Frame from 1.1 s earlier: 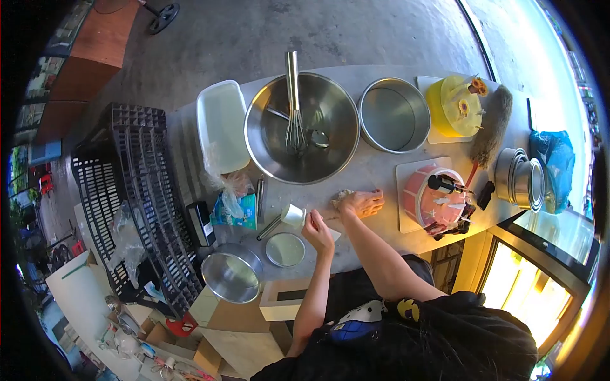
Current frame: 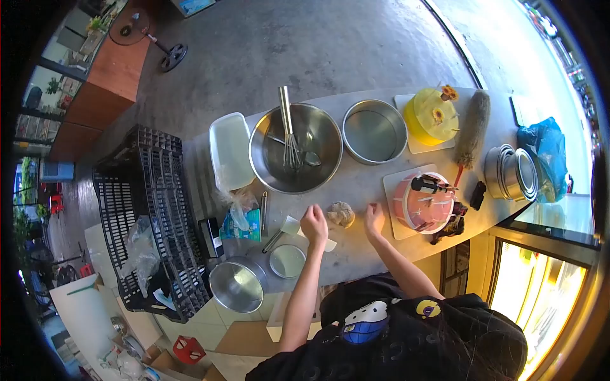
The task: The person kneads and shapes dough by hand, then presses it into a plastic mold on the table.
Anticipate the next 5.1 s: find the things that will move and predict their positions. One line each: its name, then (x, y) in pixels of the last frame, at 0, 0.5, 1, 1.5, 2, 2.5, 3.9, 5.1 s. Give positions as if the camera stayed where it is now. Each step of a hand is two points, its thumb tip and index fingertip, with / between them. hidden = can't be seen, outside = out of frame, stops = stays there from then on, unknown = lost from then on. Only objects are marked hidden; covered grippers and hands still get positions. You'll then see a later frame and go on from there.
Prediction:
lump of beige dough: (340, 215) (347, 213) (353, 210) (349, 205) (347, 205) (345, 203) stops
left hand: (315, 205)/(316, 213) (345, 186)/(343, 189) (338, 184)/(338, 186) (323, 188)/(323, 194) (325, 187)/(321, 187) (326, 185)/(323, 185) (321, 182)/(321, 186) (320, 189)/(322, 194)
right hand: (370, 205)/(372, 205) (351, 225)/(349, 228) (348, 228)/(351, 229) (350, 220)/(353, 226) (347, 219)/(352, 225) (346, 210)/(349, 222) (362, 188)/(358, 197) (365, 180)/(370, 182)

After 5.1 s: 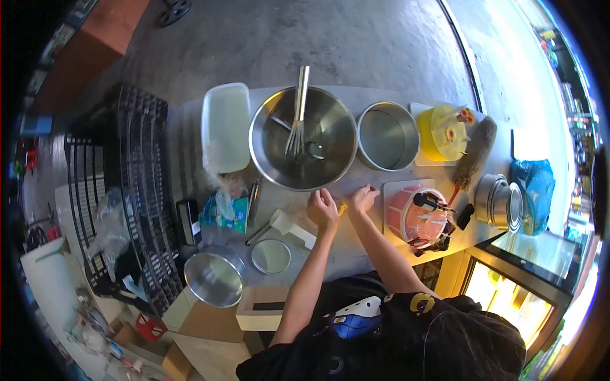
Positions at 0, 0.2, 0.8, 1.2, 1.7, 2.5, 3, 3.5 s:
lump of beige dough: (341, 207) (332, 211) (333, 211) (336, 214) (344, 209) (292, 262) (259, 276) (259, 292)
white plastic plunger mold: (286, 224) (286, 224) (286, 224) (286, 224) (286, 224) (286, 224) (284, 224) (312, 240)
left hand: (323, 188)/(323, 193) (313, 215)/(316, 224) (320, 208)/(321, 215) (310, 215)/(312, 216) (352, 216)/(349, 201) (278, 262)/(292, 246) (266, 271)/(266, 267) (246, 289)/(259, 282)
right hand: (368, 184)/(371, 187) (364, 185)/(369, 187) (367, 178)/(374, 180) (372, 181)/(376, 183) (379, 213)/(375, 214) (315, 237)/(312, 235) (293, 241)/(297, 223) (320, 257)/(319, 249)

